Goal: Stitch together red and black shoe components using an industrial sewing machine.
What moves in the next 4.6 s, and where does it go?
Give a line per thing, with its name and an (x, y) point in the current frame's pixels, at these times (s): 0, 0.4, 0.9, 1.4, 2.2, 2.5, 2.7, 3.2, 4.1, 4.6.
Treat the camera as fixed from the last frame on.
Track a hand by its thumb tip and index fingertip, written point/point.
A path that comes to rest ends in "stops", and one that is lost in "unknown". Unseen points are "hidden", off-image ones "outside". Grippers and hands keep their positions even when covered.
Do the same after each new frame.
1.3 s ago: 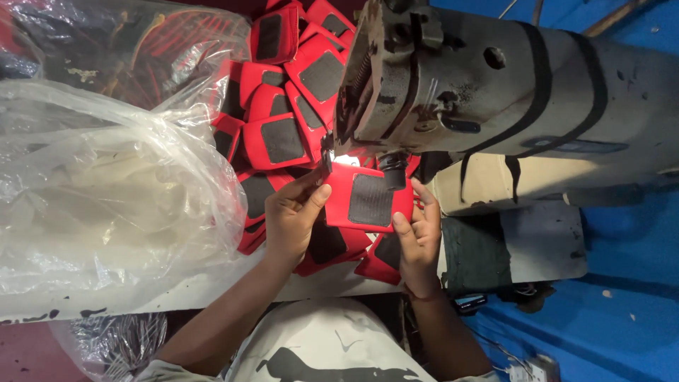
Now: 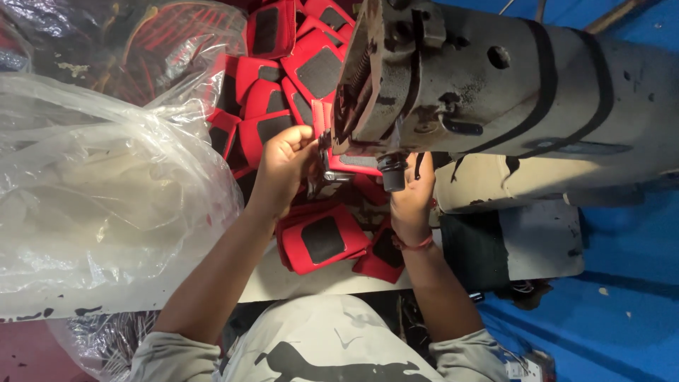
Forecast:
red shoe component with black patch: (350, 149) (339, 139) (298, 138) (296, 138) (296, 136) (283, 180) (289, 188) (285, 166) (280, 139) (286, 204)
left hand: (320, 141)/(326, 142) (323, 137)/(318, 143) (301, 180)/(305, 173) (302, 176)/(300, 180) (285, 141)/(305, 143) (299, 198)/(297, 168) (307, 199)/(301, 174) (303, 179)/(300, 164) (265, 149)/(277, 142) (304, 245)/(293, 218)
right hand: (388, 161)/(401, 138) (389, 161)/(400, 147) (352, 220)/(357, 199) (341, 230)/(342, 213) (338, 233)/(339, 219) (337, 232)/(337, 219) (335, 232)/(336, 218) (335, 232)/(336, 218) (335, 233)/(336, 219) (347, 240)/(342, 224)

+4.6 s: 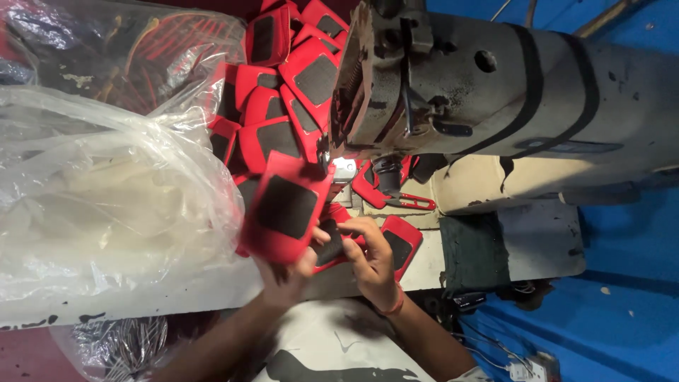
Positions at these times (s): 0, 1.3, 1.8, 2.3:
red shoe component with black patch: (285, 207) (356, 215) (368, 202) (366, 182)
left hand: (304, 248)/(293, 221) (314, 205)/(314, 188) (324, 211)/(322, 195) (318, 192)/(318, 183)
right hand: (347, 242)/(342, 227) (379, 227)/(383, 193) (394, 228)/(412, 193) (392, 202)/(410, 165)

